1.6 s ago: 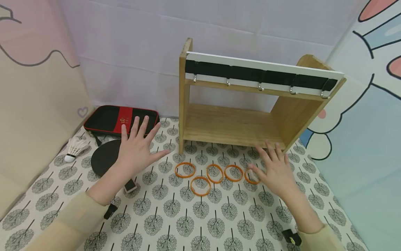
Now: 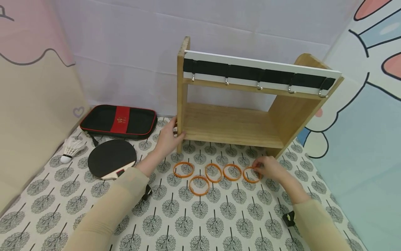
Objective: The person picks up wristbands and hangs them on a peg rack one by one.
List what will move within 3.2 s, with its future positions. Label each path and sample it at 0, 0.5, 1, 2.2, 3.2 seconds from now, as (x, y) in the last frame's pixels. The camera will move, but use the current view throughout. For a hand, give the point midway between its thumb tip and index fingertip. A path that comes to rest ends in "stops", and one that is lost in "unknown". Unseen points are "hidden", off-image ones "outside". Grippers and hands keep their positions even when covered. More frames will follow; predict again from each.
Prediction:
orange wristband: (252, 175) (252, 176) (250, 175) (209, 131) (198, 90)
right hand: (253, 169) (256, 169) (253, 169) (222, 126) (211, 93)

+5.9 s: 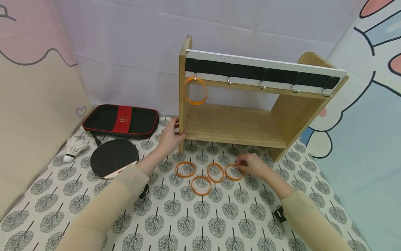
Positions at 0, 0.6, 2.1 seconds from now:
orange wristband: (234, 172) (238, 171) (231, 105)
right hand: (236, 168) (238, 165) (242, 95)

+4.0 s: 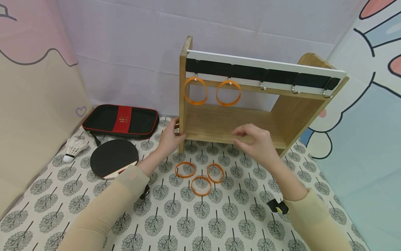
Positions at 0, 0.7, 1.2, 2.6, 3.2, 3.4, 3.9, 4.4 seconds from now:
orange wristband: (216, 173) (216, 173) (215, 173) (220, 164) (228, 146) (235, 136) (257, 106) (263, 94)
right hand: (231, 138) (216, 161) (210, 165) (220, 157) (238, 138) (247, 129) (272, 105) (277, 98)

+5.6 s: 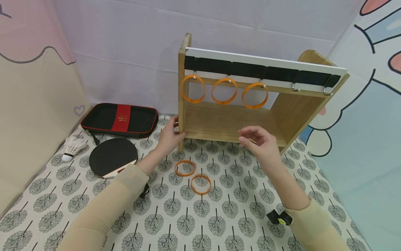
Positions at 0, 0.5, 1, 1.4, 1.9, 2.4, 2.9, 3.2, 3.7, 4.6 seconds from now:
orange wristband: (200, 184) (200, 184) (200, 184) (201, 184) (202, 184) (205, 182) (216, 174) (223, 167) (253, 141) (297, 98)
right hand: (239, 136) (214, 159) (203, 174) (200, 177) (202, 176) (207, 174) (217, 167) (226, 158) (259, 133) (307, 84)

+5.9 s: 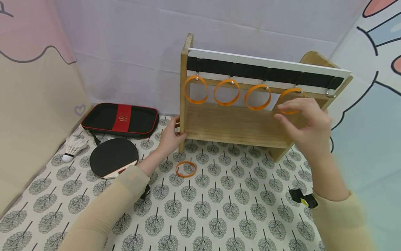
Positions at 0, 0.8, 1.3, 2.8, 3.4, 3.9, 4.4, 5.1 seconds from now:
orange wristband: (186, 169) (186, 169) (186, 169) (196, 176) (209, 172) (222, 167) (254, 144) (314, 112)
right hand: (277, 112) (205, 157) (190, 166) (195, 167) (207, 162) (225, 157) (258, 140) (324, 101)

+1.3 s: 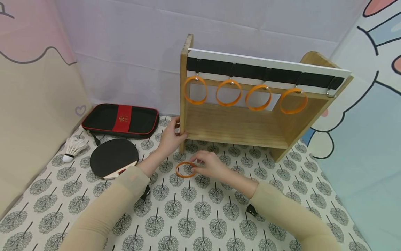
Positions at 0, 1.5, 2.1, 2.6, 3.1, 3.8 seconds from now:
orange wristband: (186, 169) (196, 177) (209, 173) (222, 168) (254, 145) (314, 113)
right hand: (190, 166) (196, 167) (207, 162) (225, 157) (258, 141) (324, 101)

